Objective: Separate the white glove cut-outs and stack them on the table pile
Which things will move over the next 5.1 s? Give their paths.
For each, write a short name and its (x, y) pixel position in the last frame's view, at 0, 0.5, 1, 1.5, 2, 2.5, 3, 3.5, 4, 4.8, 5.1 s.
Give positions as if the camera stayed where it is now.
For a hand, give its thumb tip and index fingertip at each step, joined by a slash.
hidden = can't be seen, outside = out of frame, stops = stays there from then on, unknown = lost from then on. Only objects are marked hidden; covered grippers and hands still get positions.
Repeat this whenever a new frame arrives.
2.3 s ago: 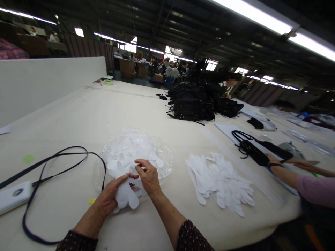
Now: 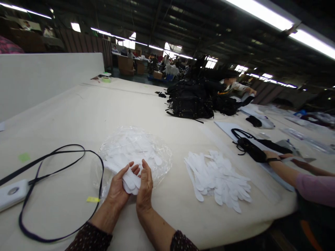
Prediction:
bundle of white cut-outs: (129, 179) (131, 179) (129, 181) (131, 184) (132, 185) (131, 185) (128, 189) (127, 205) (128, 207) (138, 217) (136, 215)
left hand: (130, 166)/(131, 162) (136, 170)/(135, 165) (138, 179)/(139, 177) (143, 198)/(145, 198) (143, 194)/(142, 193) (142, 194)/(139, 199) (139, 190)/(140, 187) (136, 205)/(143, 212) (141, 204)/(140, 211) (150, 213)/(150, 220) (146, 210)/(147, 220)
right hand: (146, 170)/(145, 162) (146, 170)/(145, 161) (130, 177)/(130, 173) (127, 186)/(120, 180) (128, 176)/(125, 173) (126, 176)/(126, 174) (126, 178)/(120, 173) (128, 193)/(123, 170) (133, 188)/(128, 177) (153, 199)/(148, 205) (150, 204)/(145, 207)

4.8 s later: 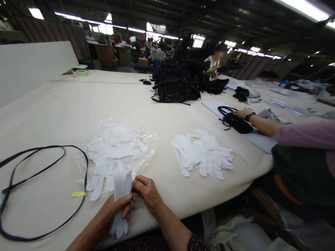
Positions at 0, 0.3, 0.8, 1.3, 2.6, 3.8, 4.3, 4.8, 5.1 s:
bundle of white cut-outs: (121, 199) (119, 198) (120, 194) (120, 194) (112, 197) hidden hidden (111, 188) (114, 195)
white spoon-shaped cut-out: hidden hidden hidden hidden hidden (131, 188) (142, 186) (177, 159) (171, 157)
left hand: (132, 193)/(134, 200) (129, 191)/(131, 200) (129, 186)/(132, 191) (129, 186)/(131, 192) (121, 186)/(126, 190) unknown
right hand: (133, 181)/(130, 187) (130, 185)/(126, 189) (128, 178)/(128, 171) (129, 179)/(130, 178) (122, 173)/(127, 176) (122, 180)/(123, 176) (149, 169)/(152, 169) (183, 135)/(183, 135) (147, 155)/(147, 156)

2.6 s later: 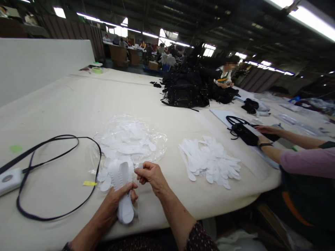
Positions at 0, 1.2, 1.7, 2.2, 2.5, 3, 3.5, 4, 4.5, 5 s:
bundle of white cut-outs: (124, 191) hidden hidden (121, 183) (126, 189) (121, 191) (124, 191) (123, 191) (122, 193) (121, 194)
white spoon-shaped cut-out: hidden (144, 186) (157, 186) (189, 163) (178, 160) stops
right hand: (135, 168)/(139, 172) (134, 175)/(135, 172) (161, 167)/(163, 169) (195, 139)/(195, 139) (160, 154)/(159, 155) (132, 167)/(132, 171) (129, 173)/(133, 170) (129, 170)/(131, 173) (132, 171)/(133, 172) (134, 178)/(135, 175)

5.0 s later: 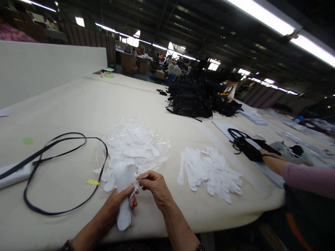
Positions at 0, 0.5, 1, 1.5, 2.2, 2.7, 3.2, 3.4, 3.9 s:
bundle of white cut-outs: (125, 195) (126, 195) (123, 194) (124, 195) (124, 197) (123, 197) (119, 195) (130, 190) (123, 197)
white spoon-shaped cut-out: hidden (138, 188) (138, 196) (182, 175) (180, 174) stops
left hand: (135, 184)/(137, 193) (138, 188)/(139, 195) (133, 182)/(138, 186) (135, 184)/(136, 192) (136, 187)/(137, 195) (132, 184)/(139, 192) (133, 184)/(138, 192) (136, 184)/(142, 190) (133, 182)/(140, 189)
right hand: (139, 181)/(140, 178) (137, 174)/(139, 177) (151, 171)/(151, 172) (185, 156)/(186, 153) (133, 177)/(136, 180) (139, 177)/(136, 175) (134, 173)/(136, 172) (136, 168)/(139, 170) (140, 172)/(141, 175)

